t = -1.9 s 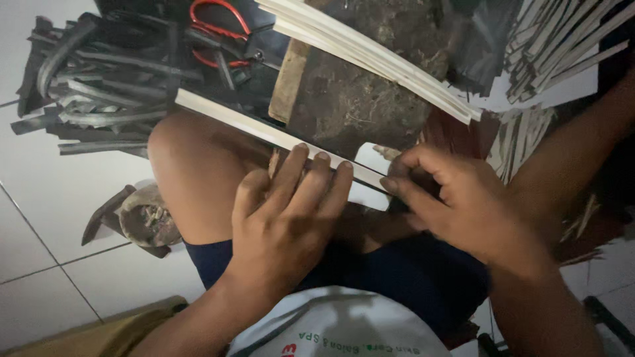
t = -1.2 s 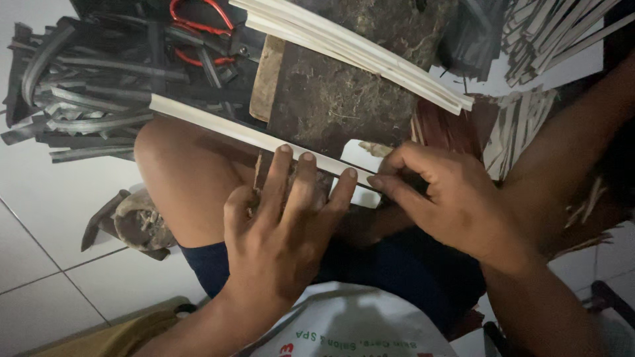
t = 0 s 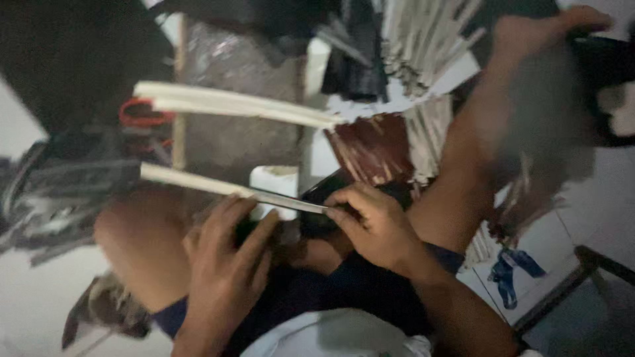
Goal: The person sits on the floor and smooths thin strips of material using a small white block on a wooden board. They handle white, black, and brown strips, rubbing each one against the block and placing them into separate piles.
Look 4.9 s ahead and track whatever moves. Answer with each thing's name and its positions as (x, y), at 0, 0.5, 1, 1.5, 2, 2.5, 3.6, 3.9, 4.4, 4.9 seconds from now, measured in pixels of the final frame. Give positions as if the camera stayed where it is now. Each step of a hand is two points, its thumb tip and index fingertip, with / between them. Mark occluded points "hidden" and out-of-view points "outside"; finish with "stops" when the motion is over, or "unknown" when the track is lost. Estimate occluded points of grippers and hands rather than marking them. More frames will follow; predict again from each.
white strip with black backing: (236, 191) (453, 10) hidden hidden hidden hidden hidden hidden hidden hidden
black strip: hidden hidden hidden (249, 49) (251, 194) (264, 195) hidden hidden (254, 189) (254, 189)
white strip: hidden hidden hidden hidden hidden (231, 87) (257, 194) stops
left hand: (266, 250)/(273, 215) (252, 256)/(261, 222) (174, 170)/(148, 139) (171, 171)/(157, 150) (200, 183)/(182, 160) (209, 197)/(194, 176) (202, 193)/(197, 179) (205, 190)/(193, 177) (214, 203)/(217, 189) (245, 231)/(242, 194)
right hand: (335, 211)/(333, 201) (452, 78)/(452, 74) (305, 32)/(304, 4) (271, 65)/(258, 47) (259, 139)/(249, 113) (265, 99)/(259, 86) (279, 193)/(283, 195) (276, 194)/(280, 190) (279, 199)/(287, 195) (277, 195)/(284, 188)

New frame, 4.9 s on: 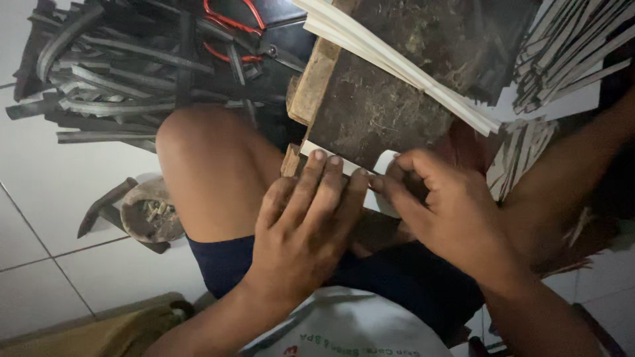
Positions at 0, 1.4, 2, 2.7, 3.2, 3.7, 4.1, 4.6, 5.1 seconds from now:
black strip: (365, 169) (355, 159) (358, 162) (331, 149) (325, 149) (309, 146) (299, 143) (302, 144) (308, 140)
white strip: (365, 176) (351, 164) (353, 168) (330, 158) (324, 158) (308, 154) (298, 151) (301, 153) (304, 149)
left hand: (343, 213)/(358, 174) (337, 201)/(351, 163) (344, 208)/(368, 171) (357, 216)/(375, 174) (364, 219)/(389, 181) (359, 223)/(380, 180) (364, 222)/(383, 179) (371, 225)/(394, 184) (364, 229)/(385, 192)
right hand: (384, 184)/(392, 177) (370, 174)/(381, 163) (409, 193)/(411, 181) (400, 191)/(401, 168) (416, 196)/(414, 184) (394, 190)/(396, 168) (411, 196)/(409, 184) (421, 209)/(415, 188) (404, 200)/(406, 170)

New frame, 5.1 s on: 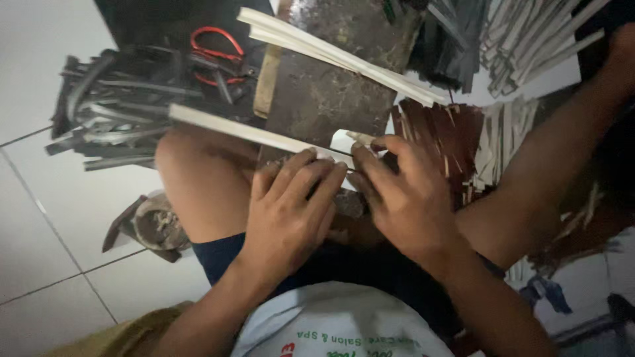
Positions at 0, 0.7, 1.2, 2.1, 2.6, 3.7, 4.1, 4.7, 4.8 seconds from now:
black strip: (268, 130) (361, 135) (412, 180) hidden hidden hidden hidden hidden hidden
white strip: (266, 138) (353, 136) (404, 180) hidden hidden hidden hidden hidden hidden
black strip: hidden hidden hidden hidden outside (326, 163) (317, 166) (319, 160) (320, 159)
white strip: hidden hidden hidden hidden hidden (351, 103) (327, 159) stops
left hand: (333, 208)/(342, 168) (373, 195)/(371, 197) (412, 104)/(406, 118) (262, 135)/(262, 121) (262, 142)/(258, 121) (272, 145)/(265, 133) (274, 147)/(276, 134) (280, 143)/(276, 135) (281, 143)/(275, 134)
right hand: (364, 175)/(358, 145) (393, 242)/(387, 236) (409, 267)/(404, 264) (439, 32)/(451, 13) outside (365, 130)/(373, 110) (341, 162)/(342, 157) (333, 159)/(338, 160) (334, 161)/(339, 159)

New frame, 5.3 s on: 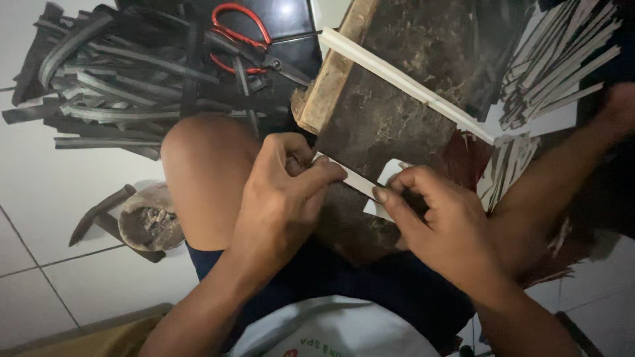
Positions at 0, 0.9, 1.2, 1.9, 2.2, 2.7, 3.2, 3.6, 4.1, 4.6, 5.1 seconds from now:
black strip: (365, 178) (387, 188) (392, 192) (374, 177) (381, 182) (373, 176) (361, 169) (345, 160) (341, 157) (333, 154) (321, 149)
white strip: (369, 189) (387, 196) (392, 200) (374, 184) (380, 189) (370, 181) (356, 174) (341, 166) (338, 164) (329, 161) (317, 157)
left hand: (326, 180)/(338, 171) (357, 225)/(364, 182) (361, 226)/(377, 190) (348, 215)/(365, 179) (350, 213)/(370, 180) (362, 217)/(377, 183) (365, 223)/(373, 182) (357, 217)/(376, 183) (371, 220)/(391, 189) (374, 229)/(394, 193) (385, 243)/(401, 194)
right hand: (382, 196)/(389, 191) (402, 207)/(408, 201) (404, 206)/(410, 200) (388, 195)/(397, 182) (404, 204)/(405, 197) (394, 196)/(402, 182) (407, 204)/(410, 194) (400, 200)/(403, 183) (409, 205)/(410, 191) stops

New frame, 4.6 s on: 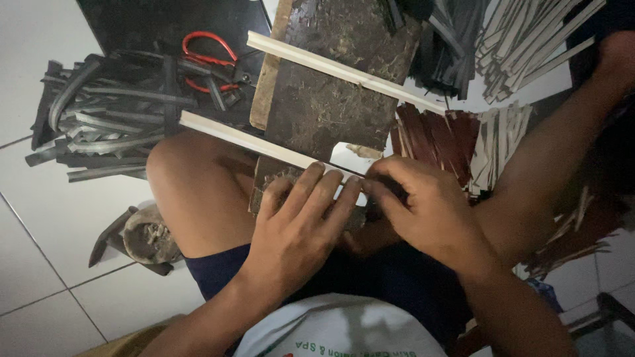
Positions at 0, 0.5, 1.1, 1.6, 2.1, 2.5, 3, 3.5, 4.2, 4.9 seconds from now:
black strip: (286, 148) (276, 146) (275, 149) (297, 170) (316, 187) (352, 217) (585, 11) hidden hidden hidden
white strip: (284, 155) (274, 153) (273, 156) (301, 164) (308, 190) (344, 218) (575, 8) hidden hidden hidden
white strip: (347, 74) (347, 74) (347, 74) (347, 74) (347, 74) (347, 74) (347, 74) (334, 84) (343, 166) (331, 216)
black strip: hidden hidden hidden hidden hidden hidden hidden outside outside (324, 155)
left hand: (336, 214)/(348, 176) (352, 227)/(356, 176) (347, 218)/(363, 183) (359, 249)/(354, 226) (297, 199)/(301, 204) (293, 144)/(302, 149) (273, 128)/(273, 106) (265, 58)/(236, 23) (291, 162)/(289, 150) (317, 226)/(314, 194)
right hand: (370, 187)/(371, 174) (375, 185)/(375, 173) (382, 188)/(379, 187) (380, 223)/(378, 220) (376, 268)/(373, 256) (385, 278)/(388, 268) (523, 149)/(513, 142) (467, 36)/(480, 19) outside (346, 236)/(342, 217)

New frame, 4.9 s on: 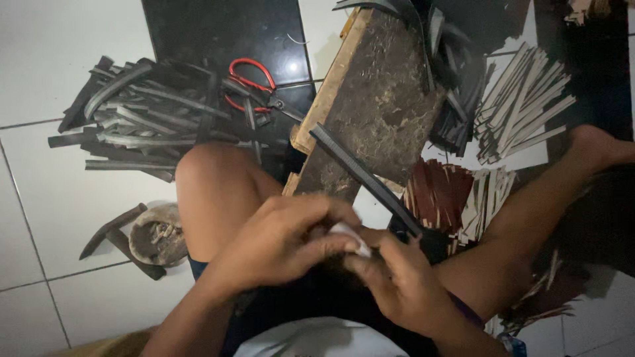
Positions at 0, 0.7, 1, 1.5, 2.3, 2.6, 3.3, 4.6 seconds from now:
white strip: (349, 238) (375, 206) (358, 192) (351, 190) (358, 194) (355, 192) (346, 186) (357, 194)
black strip: (365, 179) (357, 186) hidden hidden (349, 191) (350, 190) (345, 171) (363, 181)
left hand: (350, 241)/(349, 212) (322, 173)/(313, 156) (316, 167)/(315, 158) (319, 168)/(317, 160) (315, 178)/(327, 167) (318, 180)/(330, 175) (323, 210)/(333, 174) (341, 219)/(351, 184)
right hand: (362, 258)/(358, 240) (388, 207)/(378, 193) (361, 189)/(360, 188) (351, 185)/(353, 183) (366, 193)/(372, 192) (366, 195)/(371, 196) (354, 188)/(367, 180) (374, 199)/(381, 192)

